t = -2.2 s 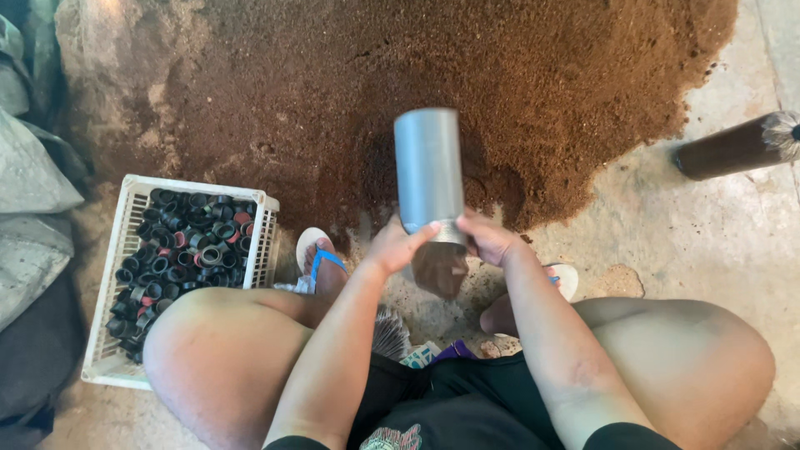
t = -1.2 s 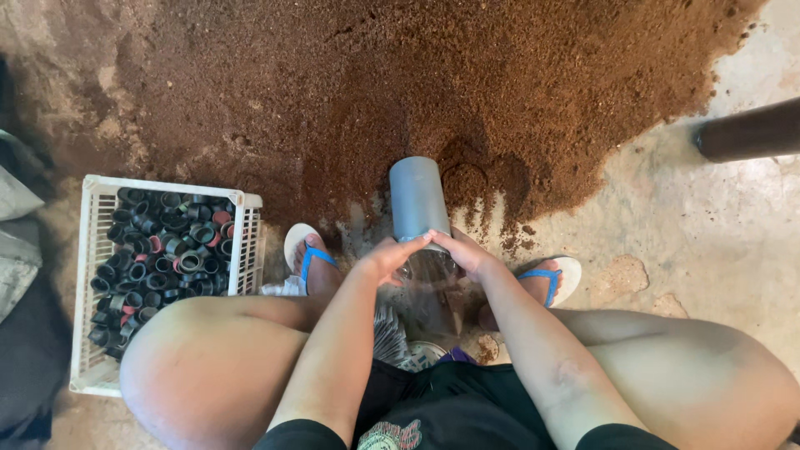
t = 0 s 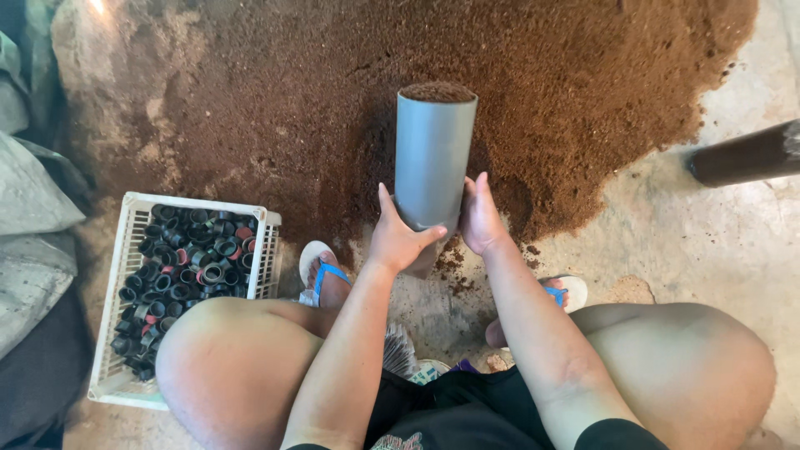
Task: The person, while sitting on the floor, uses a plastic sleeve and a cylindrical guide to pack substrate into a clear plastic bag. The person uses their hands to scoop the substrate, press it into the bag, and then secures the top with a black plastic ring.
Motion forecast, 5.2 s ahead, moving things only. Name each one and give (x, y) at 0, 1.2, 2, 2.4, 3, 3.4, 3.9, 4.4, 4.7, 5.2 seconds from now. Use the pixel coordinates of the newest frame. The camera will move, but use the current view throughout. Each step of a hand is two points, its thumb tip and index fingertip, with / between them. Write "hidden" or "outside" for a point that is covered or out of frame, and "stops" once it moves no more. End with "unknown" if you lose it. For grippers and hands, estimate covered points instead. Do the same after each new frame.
gray plastic pipe: (432, 162) (462, 208) (442, 180) (436, 246) (440, 210) (442, 199) (437, 166) (444, 160) (462, 178) (480, 199)
clear plastic bag with substrate: (425, 260) hidden (444, 281) (446, 315) (446, 301) (445, 294) (440, 260) (443, 262) hidden hidden
left hand: (442, 228)/(379, 186) (455, 275)/(408, 203) (461, 246)/(412, 205) (452, 262)/(419, 280) (461, 237)/(431, 254) (468, 239)/(435, 238) (464, 217)/(431, 203) (471, 226)/(412, 180) (469, 247)/(410, 187) (480, 268)/(421, 199)
right hand: (485, 169)/(448, 168) (507, 196)/(462, 191) (473, 206)/(458, 215) (447, 271)/(455, 279) (452, 234)/(455, 242) (448, 227)/(460, 219) (445, 201)/(459, 184) (489, 164)/(464, 159) (526, 162)/(481, 153) (537, 170)/(493, 162)

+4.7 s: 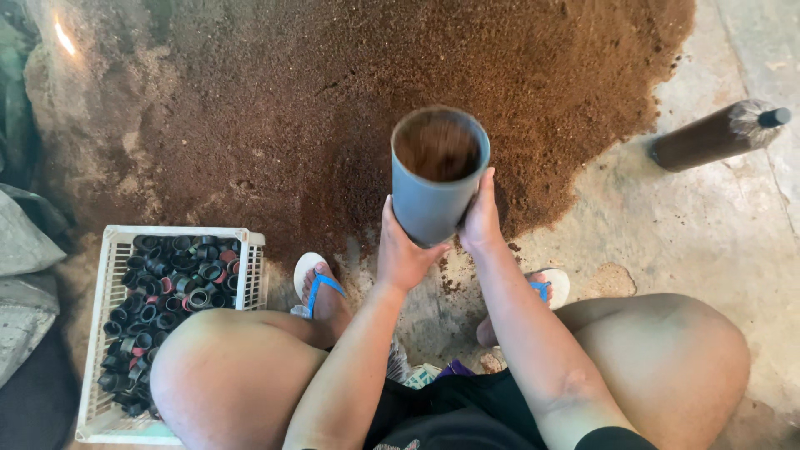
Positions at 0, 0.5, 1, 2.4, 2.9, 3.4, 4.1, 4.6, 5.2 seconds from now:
gray plastic pipe: (435, 181) (453, 199) (456, 199) (447, 240) (445, 212) (429, 187) (445, 170) (481, 197) (478, 201)
clear plastic bag with substrate: hidden hidden hidden (454, 310) (446, 305) (439, 281) hidden hidden hidden
left hand: (448, 246)/(387, 194) (459, 265)/(397, 204) (456, 271)/(399, 205) (464, 260)/(428, 273) (459, 237)/(426, 252) (448, 220)/(414, 225) (454, 230)/(396, 181) (472, 267)/(419, 202) (471, 272)/(415, 207)
right hand: (491, 161)/(450, 156) (502, 167)/(462, 164) (502, 173)/(467, 173) (458, 269)/(460, 280) (452, 241)/(458, 241) (438, 224)/(448, 208) (489, 163)/(454, 157) (508, 168)/(475, 165) (494, 177)/(472, 186)

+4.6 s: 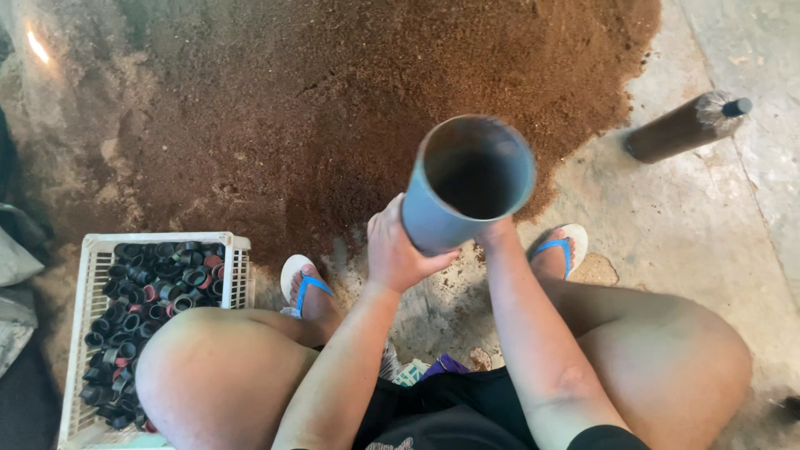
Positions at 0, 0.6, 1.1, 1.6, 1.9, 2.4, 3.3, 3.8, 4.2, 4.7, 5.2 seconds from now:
gray plastic pipe: (462, 188) (461, 192) (444, 205) (410, 198) (394, 249) (359, 259) (332, 214) (339, 183) (347, 171) (381, 175) (384, 196)
clear plastic bag with substrate: hidden hidden hidden (431, 300) (418, 313) (398, 314) (376, 293) (361, 271) (366, 268) hidden hidden
left hand: (456, 256)/(402, 193) (456, 260)/(398, 198) (439, 269)/(396, 211) (432, 250)/(398, 248) (413, 275)/(391, 294) (384, 279)/(373, 309) (353, 239)/(343, 259) (358, 216)/(339, 230) (368, 211)/(324, 205) (401, 246)/(336, 199) (410, 262)/(353, 213)
right hand: (487, 157)/(456, 157) (475, 169)/(455, 179) (468, 192)/(449, 206) (434, 198)/(435, 214) (398, 253)/(422, 289) (365, 259)/(396, 285) (334, 231)/(360, 249) (352, 203)/(364, 220) (368, 199)/(370, 193) (424, 174)/(389, 177) (414, 180)/(393, 199)

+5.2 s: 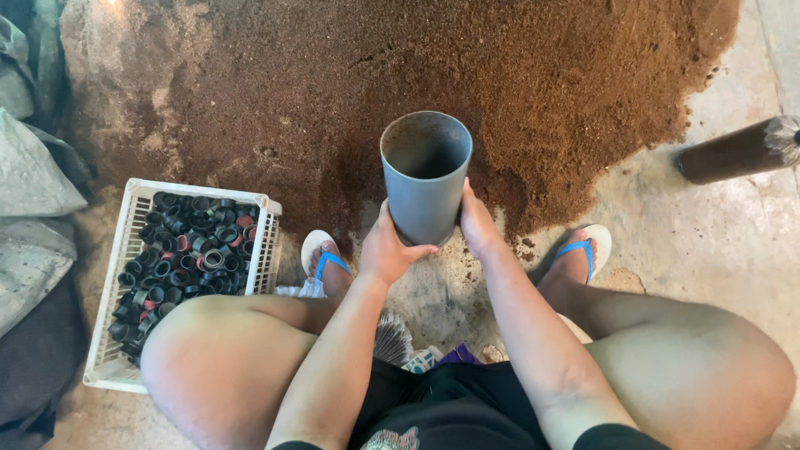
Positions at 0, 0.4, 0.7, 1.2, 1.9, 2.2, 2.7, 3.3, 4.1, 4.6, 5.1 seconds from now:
gray plastic pipe: (425, 180) (456, 174) (445, 196) (424, 162) (391, 219) (387, 204) (387, 144) (434, 155) (430, 181) (436, 186) (425, 172)
clear plastic bag with substrate: hidden hidden hidden (437, 257) (426, 303) (421, 295) (399, 236) hidden hidden hidden hidden
left hand: (442, 250)/(390, 193) (452, 256)/(398, 187) (436, 266)/(394, 198) (448, 243)/(391, 194) (417, 248)/(394, 264) (405, 232)/(388, 256) (403, 189)/(373, 196) (437, 222)/(390, 175) (438, 250)/(395, 211) (438, 252)/(398, 211) (441, 253)/(393, 205)
right hand: (461, 167)/(433, 184) (459, 173)/(443, 185) (461, 187)/(449, 198) (462, 168)/(442, 191) (392, 239)/(420, 252) (390, 224)/(416, 231) (395, 178)/(412, 173) (487, 154)/(442, 145) (461, 180)/(433, 198) (448, 194)/(437, 201) (454, 179)/(437, 194)

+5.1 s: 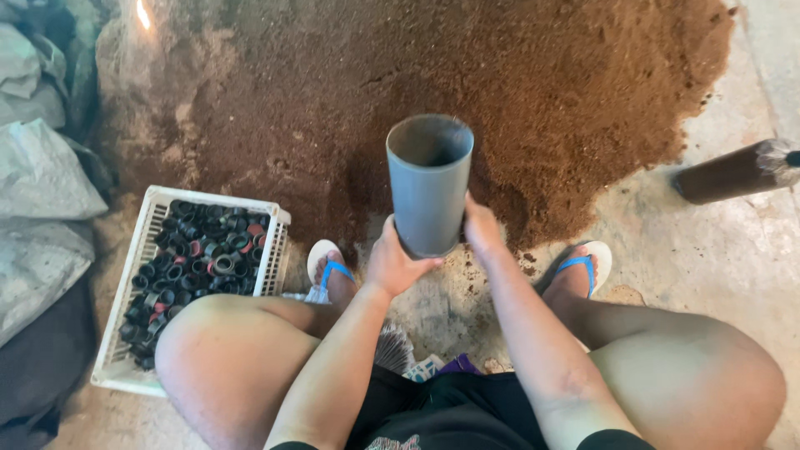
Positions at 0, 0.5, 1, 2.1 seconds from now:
gray plastic pipe: (429, 185) (417, 219) (409, 224) (409, 168)
clear plastic bag with substrate: hidden (436, 308) (427, 316) (415, 263)
left hand: (442, 262)/(397, 216) (440, 263)/(414, 271) (428, 256)/(410, 269) (424, 218)/(398, 212)
right hand: (456, 192)/(440, 207) (428, 250)/(448, 258) (416, 246)/(435, 266) (423, 208)/(431, 209)

